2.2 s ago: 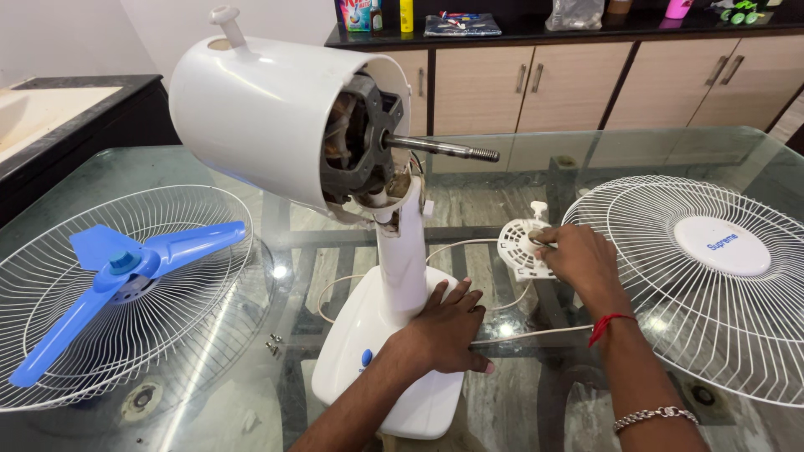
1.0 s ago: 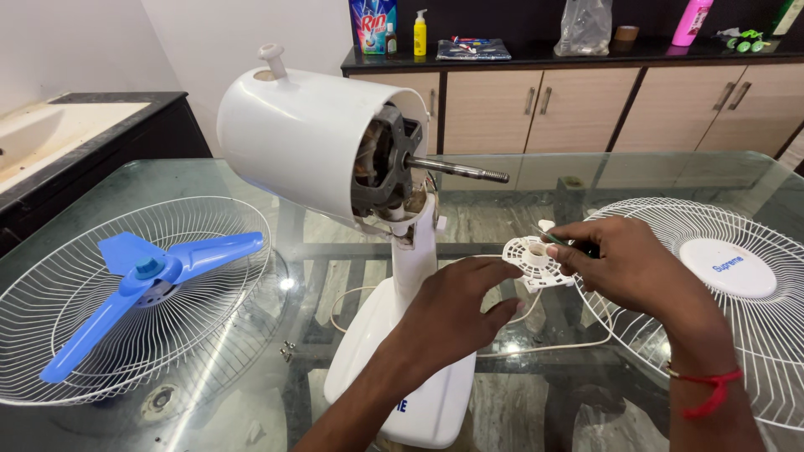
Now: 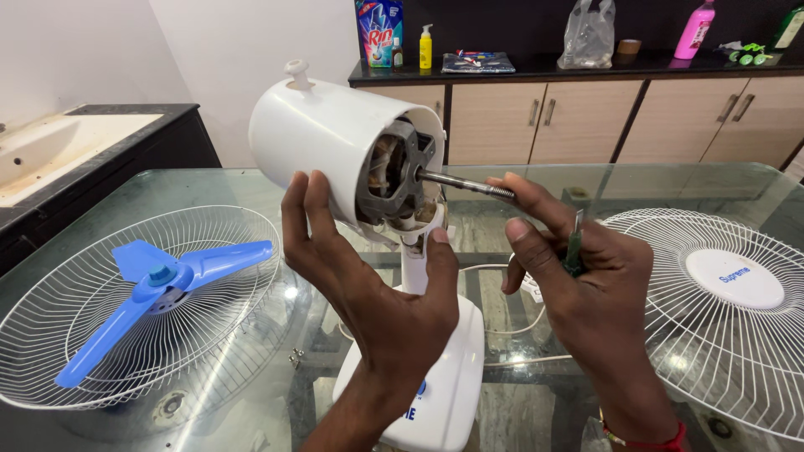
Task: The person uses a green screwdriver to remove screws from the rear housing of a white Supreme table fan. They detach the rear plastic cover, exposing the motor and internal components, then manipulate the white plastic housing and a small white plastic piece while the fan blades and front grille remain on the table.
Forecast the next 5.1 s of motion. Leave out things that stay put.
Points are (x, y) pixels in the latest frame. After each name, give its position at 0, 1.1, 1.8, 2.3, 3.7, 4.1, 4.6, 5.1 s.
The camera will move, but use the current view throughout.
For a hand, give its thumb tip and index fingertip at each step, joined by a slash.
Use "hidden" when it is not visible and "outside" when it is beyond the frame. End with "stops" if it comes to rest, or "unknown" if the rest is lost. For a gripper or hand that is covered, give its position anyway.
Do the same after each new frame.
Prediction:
green screwdriver: (574, 250) (559, 238) (566, 340) (560, 353) (572, 359) (572, 359) (572, 359) hidden
white table fan motor head: (345, 153) (408, 129) (432, 148) (435, 150) (450, 185) (442, 192) (437, 188) (435, 185)
left hand: (436, 235)/(315, 178) (402, 235)/(377, 176) (332, 213)/(342, 199) (338, 214)/(344, 196) (309, 177)/(287, 160) (346, 206)/(332, 158) (407, 231)/(383, 172) (447, 211)/(443, 122)
right hand: (515, 228)/(510, 189) (517, 242)/(513, 227) (542, 324)/(546, 310) (538, 335)/(549, 323) (502, 242)/(566, 150) (504, 258)/(558, 185) (499, 242)/(555, 175) (467, 229)/(512, 177)

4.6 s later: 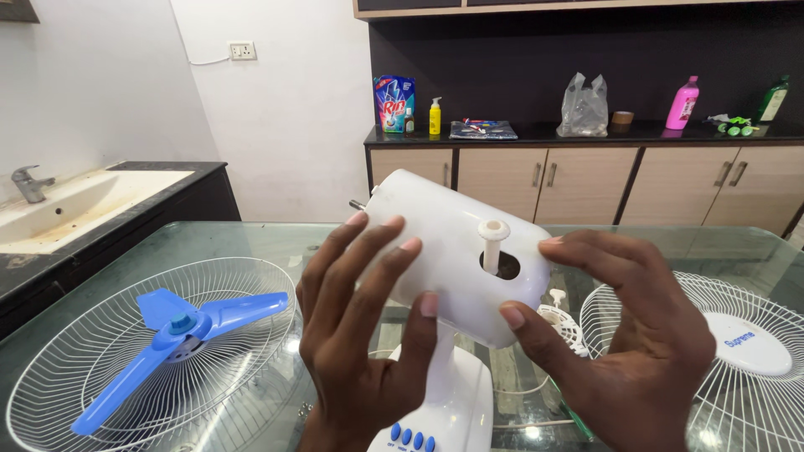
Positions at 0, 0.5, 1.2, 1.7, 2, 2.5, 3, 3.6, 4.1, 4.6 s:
white table fan motor head: (452, 257) (451, 256) (448, 256) (448, 256) (446, 254) (438, 251) (436, 254) (442, 253) stops
left hand: (427, 295)/(409, 246) (463, 282)/(460, 211) (480, 315)/(470, 212) (483, 340)/(474, 217) (494, 347)/(471, 231) (504, 333)/(451, 233) (474, 347)/(446, 220) (489, 368)/(449, 229) (501, 388)/(431, 239) (492, 368)/(448, 224)
right hand: (507, 308)/(552, 253) (479, 296)/(516, 255) (496, 311)/(527, 243) (483, 326)/(532, 235) (494, 333)/(550, 216) (488, 324)/(532, 214) (486, 329)/(529, 229) (500, 322)/(533, 229) (509, 310)/(548, 211) (495, 322)/(538, 221)

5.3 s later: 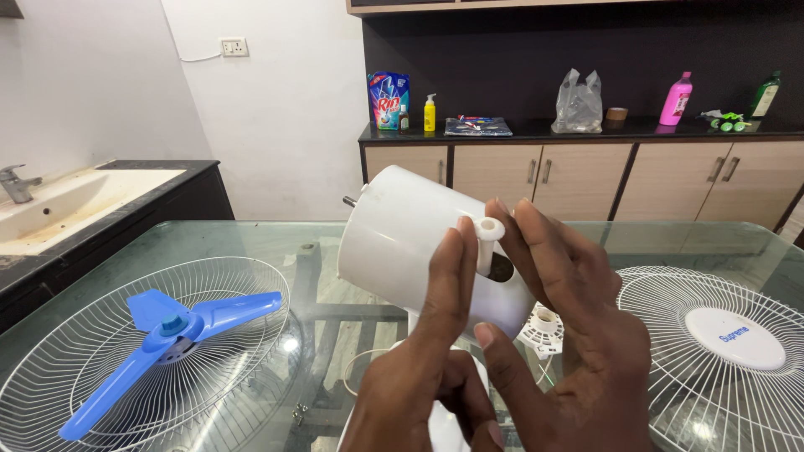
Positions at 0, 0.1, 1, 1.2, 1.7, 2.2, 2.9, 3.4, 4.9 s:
left hand: (493, 392)/(442, 231) (497, 390)/(446, 229) (497, 396)/(437, 229) (473, 373)/(434, 218) (486, 409)/(431, 226) (482, 401)/(433, 215) (479, 397)/(436, 210) (499, 418)/(436, 229) (497, 407)/(441, 227)
right hand: (477, 321)/(530, 206) (477, 329)/(530, 209) (470, 335)/(532, 210) (478, 344)/(531, 219) (466, 341)/(532, 209) (488, 346)/(548, 216) (484, 349)/(533, 221) (477, 344)/(531, 210) (470, 332)/(518, 208)

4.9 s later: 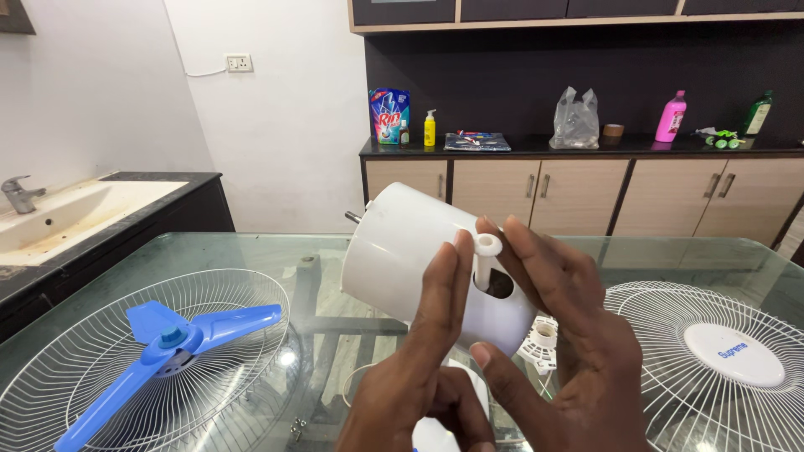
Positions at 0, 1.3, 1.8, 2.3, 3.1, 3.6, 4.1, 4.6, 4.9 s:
white table fan motor head: (437, 267) (428, 280) (425, 278) (425, 284) (431, 275) (426, 278) (429, 273) stops
left hand: (497, 418)/(442, 241) (449, 340)/(439, 258) (467, 363)/(436, 256) (457, 382)/(437, 254) (472, 374)/(440, 246) (470, 379)/(429, 246) (476, 380)/(440, 237) (483, 375)/(446, 258) (475, 376)/(444, 252)
right hand: (470, 343)/(517, 223) (448, 337)/(491, 255) (450, 342)/(496, 270) (452, 339)/(483, 287) (454, 337)/(492, 262) (456, 335)/(497, 253) (462, 335)/(490, 258) stops

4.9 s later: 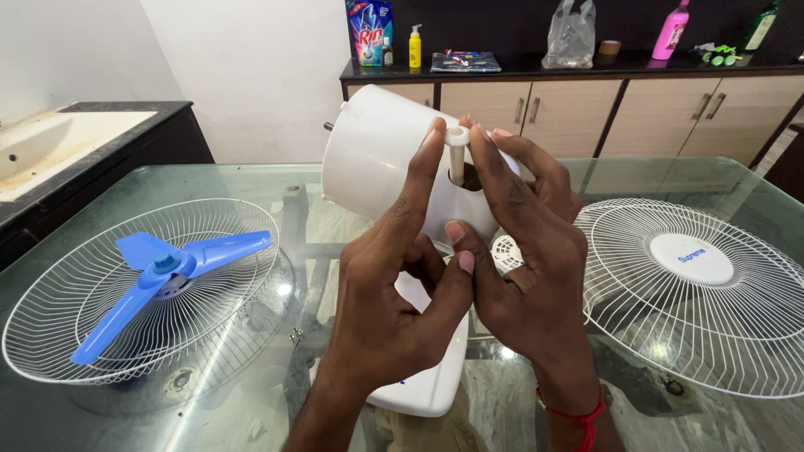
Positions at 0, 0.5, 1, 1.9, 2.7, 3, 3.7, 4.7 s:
left hand: (457, 264)/(426, 138) (449, 267)/(416, 133) (455, 269)/(424, 148) (464, 278)/(428, 139) (473, 273)/(428, 144) (467, 274)/(421, 144) (472, 265)/(426, 140) (494, 274)/(429, 137)
right hand: (448, 228)/(479, 142) (442, 230)/(487, 142) (439, 227)/(479, 146) (442, 231)/(483, 147) (442, 233)/(482, 147) (440, 232)/(486, 142) (447, 227)/(483, 141) (445, 226)/(491, 130)

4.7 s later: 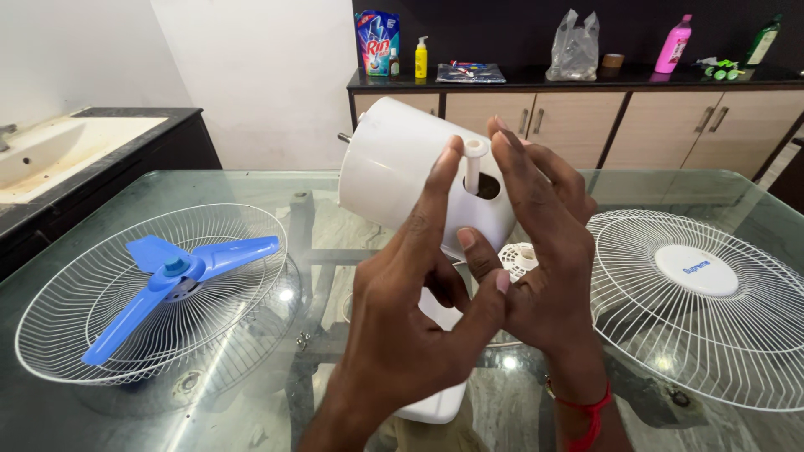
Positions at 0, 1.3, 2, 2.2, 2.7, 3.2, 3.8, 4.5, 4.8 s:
right hand: (453, 234)/(500, 141) (450, 229)/(492, 148) (451, 229)/(495, 142) (454, 226)/(494, 147) (451, 228)/(501, 138) (446, 231)/(488, 155) (448, 229)/(493, 151) (448, 227)/(499, 141) (449, 223)/(495, 141)

